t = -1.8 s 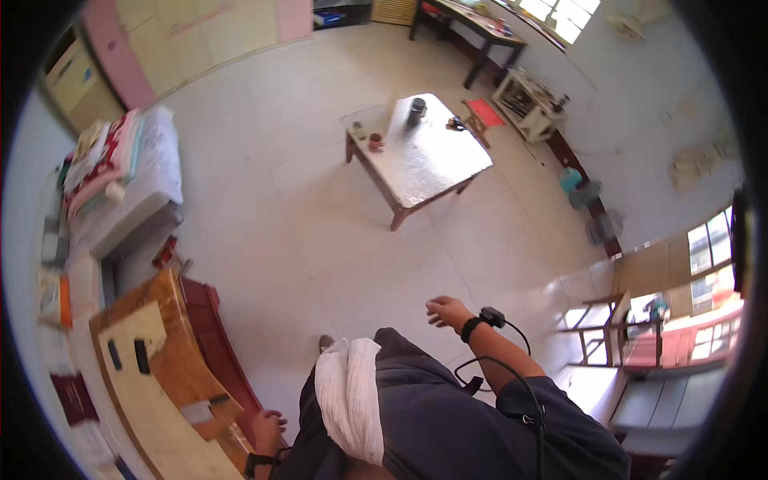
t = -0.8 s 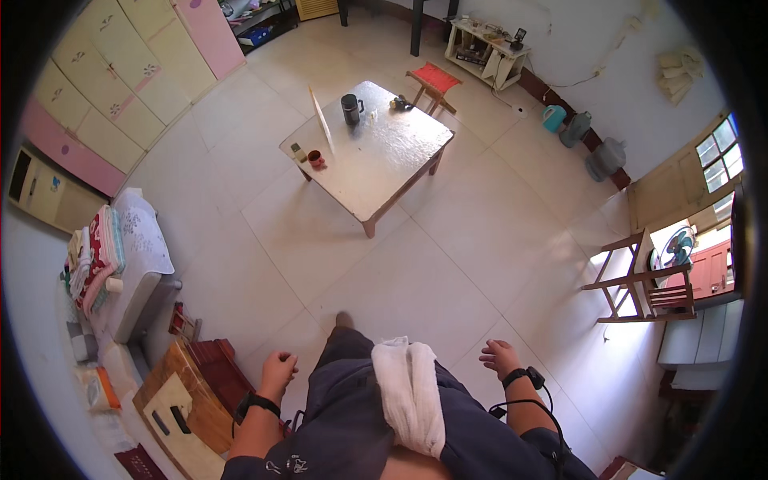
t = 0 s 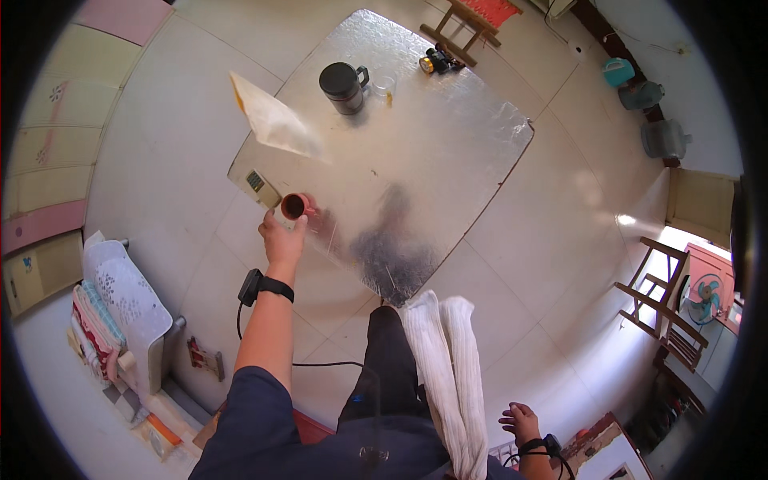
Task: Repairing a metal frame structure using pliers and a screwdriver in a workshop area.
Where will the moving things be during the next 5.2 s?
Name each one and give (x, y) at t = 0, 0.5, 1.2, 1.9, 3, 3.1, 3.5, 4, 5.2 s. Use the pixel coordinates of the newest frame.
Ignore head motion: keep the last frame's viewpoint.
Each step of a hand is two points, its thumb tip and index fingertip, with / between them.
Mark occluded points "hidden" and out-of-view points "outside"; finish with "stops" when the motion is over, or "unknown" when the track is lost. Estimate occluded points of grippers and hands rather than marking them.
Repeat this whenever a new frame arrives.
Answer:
small red mug: (296, 206) (296, 208) (535, 346) (602, 451) (629, 454) (634, 449) (656, 430) (684, 392) hidden
left hand: (303, 219)/(270, 211) (307, 214)/(280, 203) (524, 365)/(539, 316) (596, 459)/(611, 445) (640, 384)/(639, 373) (641, 383)/(639, 372) (658, 373)/(656, 368) (667, 363)/(665, 358) (707, 278)/(704, 274)
right hand: (514, 408)/(511, 406) (511, 403)/(507, 402) (556, 398)/(551, 380) (599, 457)/(602, 440) (627, 459)/(626, 451) (632, 454)/(631, 447) (655, 435)/(654, 429) (683, 396)/(685, 389) unknown

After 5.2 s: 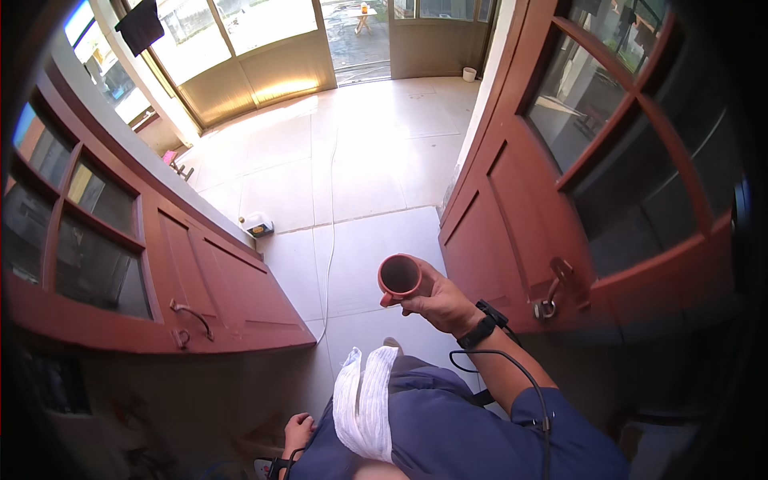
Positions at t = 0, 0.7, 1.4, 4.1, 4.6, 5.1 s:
small red mug: (401, 277) (381, 86) (381, 29) outside outside (376, 6)
left hand: (310, 419)/(307, 414) (278, 216)/(279, 220) (304, 123)/(302, 129) unknown
right hand: (406, 304)/(396, 264) (374, 93)/(381, 86) (377, 33)/(383, 28) outside (358, 1)/outside (372, 7)/(378, 6)

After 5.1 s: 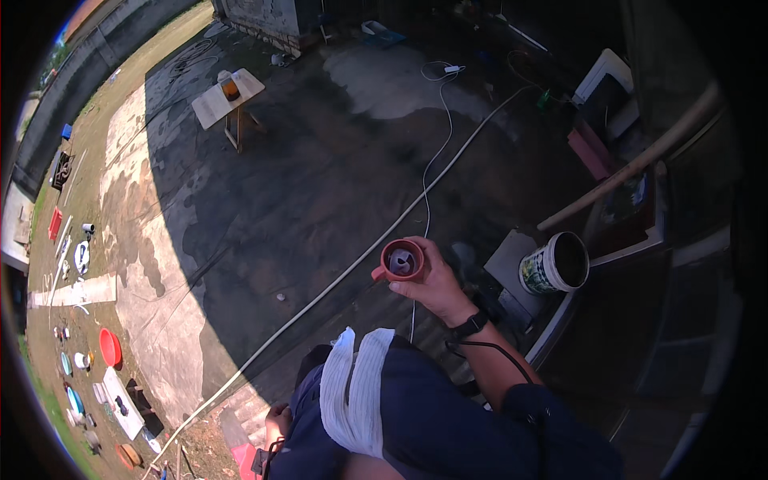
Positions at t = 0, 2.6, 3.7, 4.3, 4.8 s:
small red mug: (402, 260) outside outside outside outside
left hand: (285, 411)/(286, 409) (354, 24)/(353, 27) outside outside outside
right hand: (393, 287)/(404, 242) outside outside outside outside

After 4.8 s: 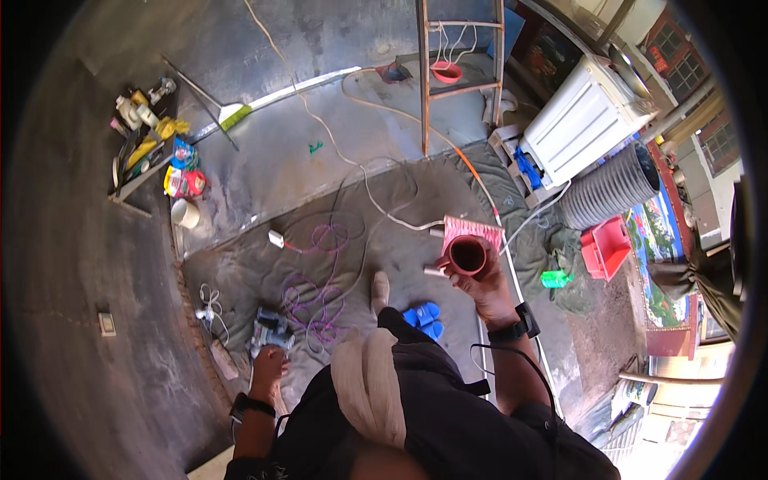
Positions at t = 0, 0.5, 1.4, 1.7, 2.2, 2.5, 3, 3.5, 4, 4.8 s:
small red mug: (467, 256) (431, 105) (368, 19) (371, 13) outside outside outside (381, 24) (426, 69) (480, 149)
left hand: (282, 353)/(283, 350) (281, 263)/(284, 263) (354, 22)/(353, 22) (361, 12)/(364, 17) outside/(367, 4) outside outside (375, 24)/(374, 22) (420, 66)/(417, 63) (480, 142)/(478, 139)
right hand: (454, 278)/(468, 245) (422, 119)/(431, 100) (365, 23)/(372, 17) (370, 15)/(376, 12) (408, 46)/(414, 54) (429, 64)/(433, 77) (400, 71)/(402, 84) (374, 98)/(373, 113) (325, 142)/(320, 157) (331, 185)/(324, 196)

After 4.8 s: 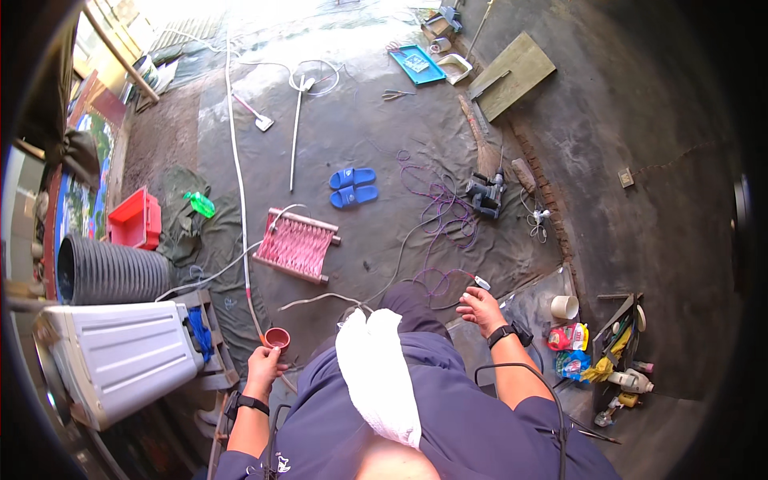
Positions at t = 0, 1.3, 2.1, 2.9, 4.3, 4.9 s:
small red mug: (277, 340) (309, 79) (312, 4) outside outside outside
left hand: (276, 348)/(277, 355) (309, 87)/(305, 94) (311, 10)/(308, 12) outside outside outside
right hand: (465, 295)/(467, 290) (452, 75)/(454, 83) (419, 8)/(421, 14) outside outside outside

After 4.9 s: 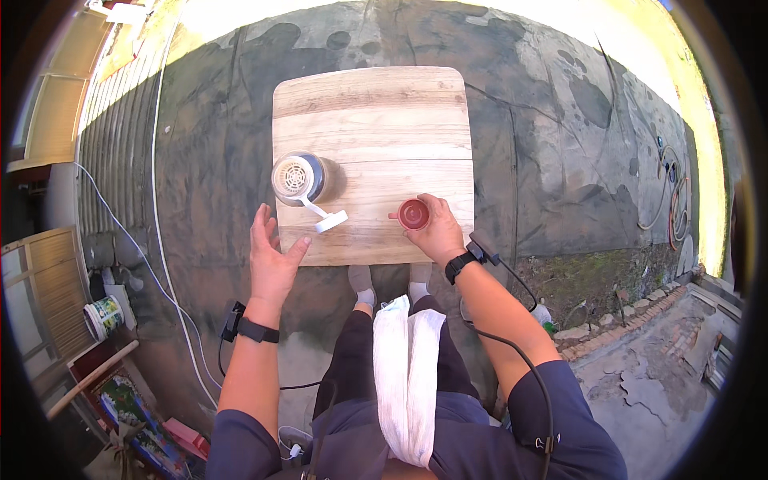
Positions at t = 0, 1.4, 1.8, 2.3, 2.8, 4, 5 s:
small red mug: (413, 215) (396, 185) stops
clear tea bottle with white lid: (301, 179) (310, 180) (323, 175) (352, 199) (357, 208) stops
left hand: (306, 240)/(265, 210) (336, 205)/(298, 166) (343, 202)/(310, 156) (357, 231)/(337, 180) (362, 234)/(346, 188) (363, 238)/(347, 200) (363, 237)/(345, 193)
right hand: (410, 234)/(423, 199) (425, 236)/(446, 207) (413, 245)/(434, 214) (417, 269)/(438, 237) (442, 273)/(464, 245) stops

